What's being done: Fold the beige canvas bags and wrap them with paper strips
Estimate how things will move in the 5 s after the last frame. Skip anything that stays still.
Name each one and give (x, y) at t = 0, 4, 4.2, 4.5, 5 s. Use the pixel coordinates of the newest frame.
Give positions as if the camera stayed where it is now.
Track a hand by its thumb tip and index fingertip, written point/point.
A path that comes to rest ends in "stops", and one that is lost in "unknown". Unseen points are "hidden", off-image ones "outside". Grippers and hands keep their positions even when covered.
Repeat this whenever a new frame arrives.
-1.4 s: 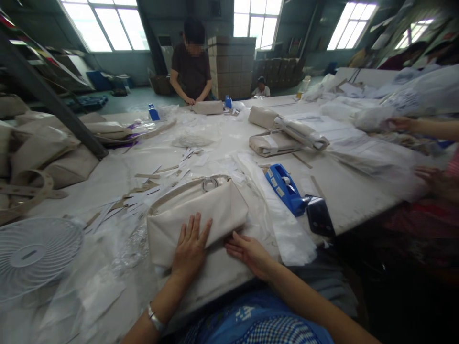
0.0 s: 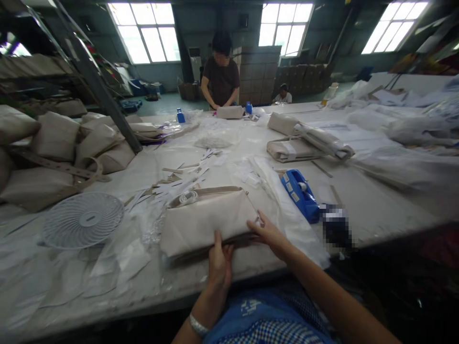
beige canvas bag: (209, 223) (207, 206) (200, 214) (203, 209) (204, 209)
white paper strip: hidden (285, 204) (260, 243) (256, 247) (246, 250)
left hand: (218, 233)/(222, 229) (214, 229)/(218, 211) (213, 225)/(217, 205) stops
right hand: (249, 220)/(251, 209) (284, 217)/(278, 216) (269, 237)/(263, 237) (249, 228)/(256, 212) (233, 224)/(235, 221)

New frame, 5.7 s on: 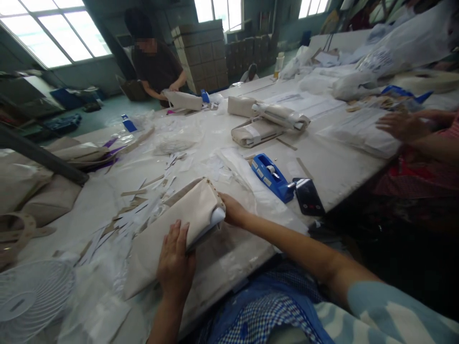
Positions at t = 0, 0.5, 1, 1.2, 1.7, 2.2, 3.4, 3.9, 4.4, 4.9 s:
beige canvas bag: (174, 232) (187, 238) stops
white paper strip: (238, 244) (239, 260) (219, 189) (214, 181) (208, 187) (206, 196) (201, 189) (215, 203) (219, 221) (221, 222)
left hand: (187, 246)/(187, 224) (200, 251)/(210, 231) (221, 249)/(224, 234) (219, 248)/(223, 233) (219, 249)/(222, 233) (212, 249)/(222, 233) (213, 249)/(222, 232) (215, 249)/(222, 233) (210, 251)/(217, 232) (214, 250)/(223, 233)
right hand: (214, 214)/(207, 207) (236, 251)/(229, 247) (219, 210)/(217, 209) (207, 197)/(212, 191) (207, 198)/(208, 196) (209, 210)/(204, 195) (205, 180)/(194, 179) (222, 199)/(206, 200) (238, 240)/(222, 245) (244, 268)/(235, 264)

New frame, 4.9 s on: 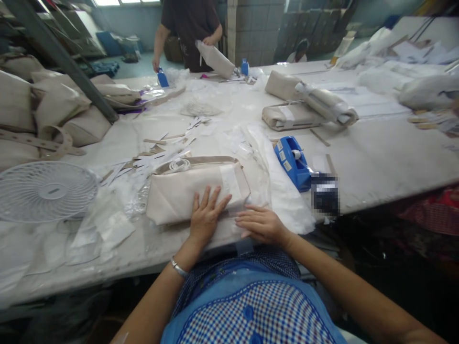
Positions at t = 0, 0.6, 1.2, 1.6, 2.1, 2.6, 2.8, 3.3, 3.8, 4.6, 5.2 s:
beige canvas bag: (196, 190) (195, 190) (197, 190) (198, 189) (195, 191) (192, 193) (193, 193) (188, 195) (186, 196) (185, 196) (190, 195)
piece of clear tape: hidden hidden hidden hidden hidden hidden hidden (302, 157) (313, 176) (310, 185) (226, 180)
left hand: (217, 208)/(230, 195) (227, 212)/(231, 196) (227, 207)/(233, 200) (227, 206)/(233, 200) (226, 209)/(232, 203) (222, 205)/(231, 195) stops
right hand: (242, 228)/(236, 221) (235, 201)/(229, 199) (250, 242)/(237, 238) (251, 245)/(236, 241) (243, 195)/(233, 194) (226, 180)/(229, 179) (243, 175)/(242, 170) (302, 157)/(302, 162) (320, 181)/(316, 184) (316, 194)/(305, 192) (227, 185)/(230, 181)

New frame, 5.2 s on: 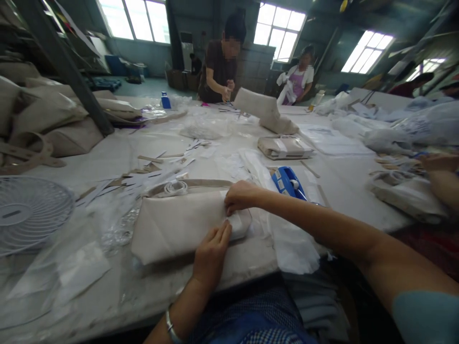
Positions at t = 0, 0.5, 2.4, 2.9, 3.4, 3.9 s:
beige canvas bag: (188, 224) (191, 221) hidden hidden hidden (216, 195)
white paper strip: (232, 215) (232, 208) hidden hidden hidden (244, 173)
right hand: (229, 213)/(231, 209) (228, 189)/(235, 185) (300, 255)/(293, 245) (334, 237)/(333, 225) (284, 242)/(279, 228) (281, 225)/(275, 224)

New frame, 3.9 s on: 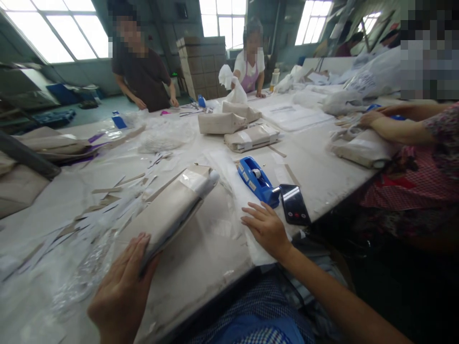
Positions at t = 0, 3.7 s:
bundle of white paper strips: (232, 87) (227, 95)
right hand: (245, 222)/(240, 223) (243, 85)/(236, 95)

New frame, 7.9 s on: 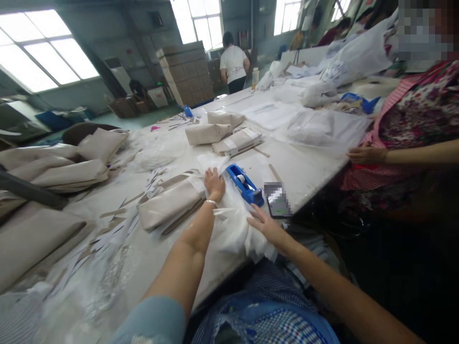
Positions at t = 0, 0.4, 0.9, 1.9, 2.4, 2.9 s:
bundle of white paper strips: (235, 220) (230, 211) (229, 218) (227, 213) (226, 207) (227, 202)
left hand: (221, 177)/(216, 168) (224, 172)/(216, 164) (225, 184)/(215, 176) (221, 179)/(217, 175) (217, 223)/(217, 213) (193, 261)/(188, 246)
right hand: (247, 218)/(248, 205) (229, 241)/(222, 225) (226, 223)/(222, 203) (211, 223)/(203, 215) (211, 219)/(202, 218) (214, 221)/(209, 219)

